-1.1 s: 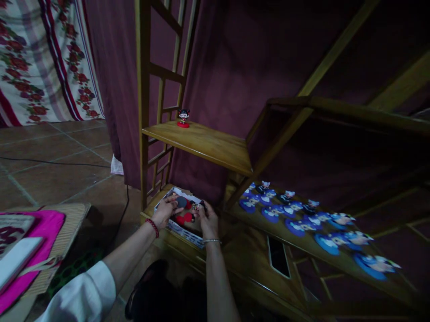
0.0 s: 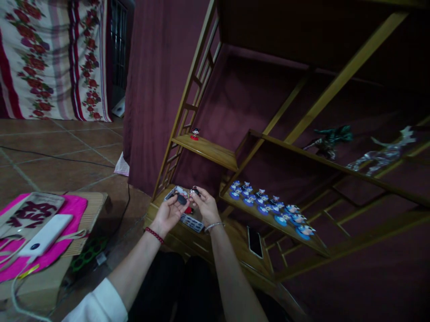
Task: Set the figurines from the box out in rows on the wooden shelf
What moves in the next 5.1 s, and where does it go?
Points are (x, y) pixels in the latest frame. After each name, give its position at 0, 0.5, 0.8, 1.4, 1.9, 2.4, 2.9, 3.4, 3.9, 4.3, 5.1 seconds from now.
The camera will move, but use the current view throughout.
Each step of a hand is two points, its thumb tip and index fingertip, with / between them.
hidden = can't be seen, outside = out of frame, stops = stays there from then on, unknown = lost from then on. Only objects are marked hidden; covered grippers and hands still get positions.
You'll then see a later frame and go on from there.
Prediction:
black-haired doll figurine: (193, 192) (197, 191) (199, 193) (201, 195) (205, 198) (201, 197) (198, 198) (195, 199) (194, 200) (192, 198) (193, 196)
dark gray round base: (181, 199) (187, 197) (190, 199) (190, 202) (195, 204) (191, 203) (189, 204) (189, 206) (189, 208) (187, 206) (188, 204)
left hand: (178, 196)/(182, 193) (184, 194)/(188, 193) (186, 194)/(191, 193) (187, 202)/(193, 197) (191, 204)/(194, 200) (189, 202)/(192, 199) (189, 202)/(193, 198) (188, 202)/(192, 204) (188, 204)/(192, 206) (185, 201)/(190, 202) (185, 201)/(189, 201)
right hand: (192, 193)/(194, 187) (196, 193)/(196, 184) (198, 195)/(197, 185) (199, 200)/(198, 190) (200, 203)/(199, 196) (197, 203)/(193, 197) (195, 203)/(190, 197) (193, 203)/(187, 200) (193, 205)/(186, 203) (193, 203)/(184, 198) (192, 202)/(188, 197)

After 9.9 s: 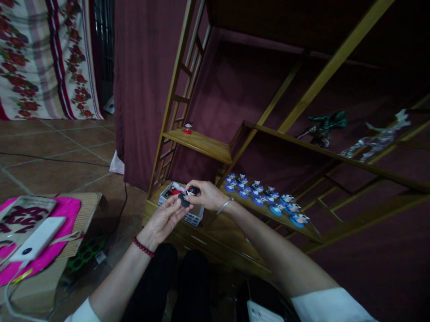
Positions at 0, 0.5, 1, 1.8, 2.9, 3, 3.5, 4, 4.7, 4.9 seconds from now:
black-haired doll figurine: (192, 191) (193, 194) (193, 194) (191, 197) (186, 185) (186, 185) (190, 185) (192, 183) (191, 176) (188, 176)
dark gray round base: (184, 200) (185, 202) (186, 203) (185, 205) (181, 196) (182, 195) (186, 194) (187, 191) (186, 186) (184, 184)
left hand: (183, 201)/(184, 196) (184, 203)/(185, 199) (184, 203)/(185, 199) (185, 204)/(185, 201) (178, 194)/(183, 192) (179, 193)/(184, 191) (183, 192)/(187, 189) (184, 191)/(186, 188) (182, 184)/(185, 182) (181, 182)/(184, 181)
right hand: (187, 198)/(185, 194) (188, 201)/(184, 196) (189, 202)/(185, 197) (188, 203)/(183, 199) (185, 195)/(180, 184) (186, 194)/(181, 183) (187, 191)/(184, 183) (188, 190)/(186, 180) (187, 185)/(184, 170) (186, 185)/(184, 169)

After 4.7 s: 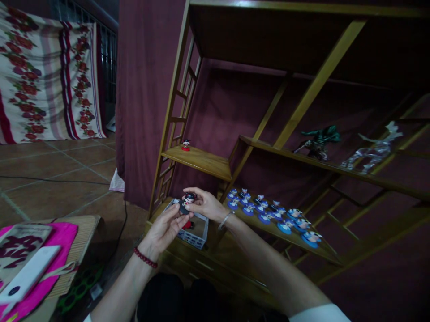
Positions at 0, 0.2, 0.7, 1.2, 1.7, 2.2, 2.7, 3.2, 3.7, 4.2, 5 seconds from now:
black-haired doll figurine: (189, 199) (187, 198) (184, 196) (185, 192) (190, 189) (196, 179) (201, 164) (203, 154) (204, 153) (202, 150) (200, 148)
dark gray round base: (184, 209) (182, 208) (181, 204) (181, 200) (187, 197) (192, 188) (197, 173) (200, 161) (201, 159) (201, 156) (199, 153)
left hand: (180, 207)/(184, 205) (179, 205)/(183, 204) (177, 202)/(180, 200) (178, 200)/(180, 198) (184, 195)/(186, 193) (189, 185)/(190, 183) (192, 177)/(192, 171) (189, 165)/(193, 161) (191, 160)/(190, 158) (194, 157)/(193, 157) (195, 157)/(193, 156)
right hand: (186, 209)/(183, 192) (184, 209)/(182, 190) (182, 206)/(182, 189) (182, 206)/(183, 188) (186, 201)/(189, 189) (191, 191)/(194, 178) (196, 175)/(199, 164) (197, 163)/(202, 156) (200, 160)/(203, 154) (198, 157)/(202, 152) (197, 154)/(200, 151)

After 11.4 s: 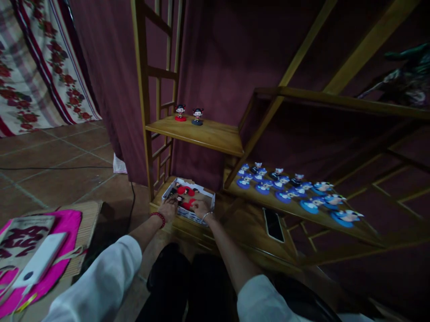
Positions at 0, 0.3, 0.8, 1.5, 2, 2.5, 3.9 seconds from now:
right hand: (194, 207)/(190, 207) (188, 203)/(184, 202) (184, 199)/(180, 195) (184, 198)/(181, 196) (185, 198)/(182, 197) (185, 194)/(181, 190) unknown

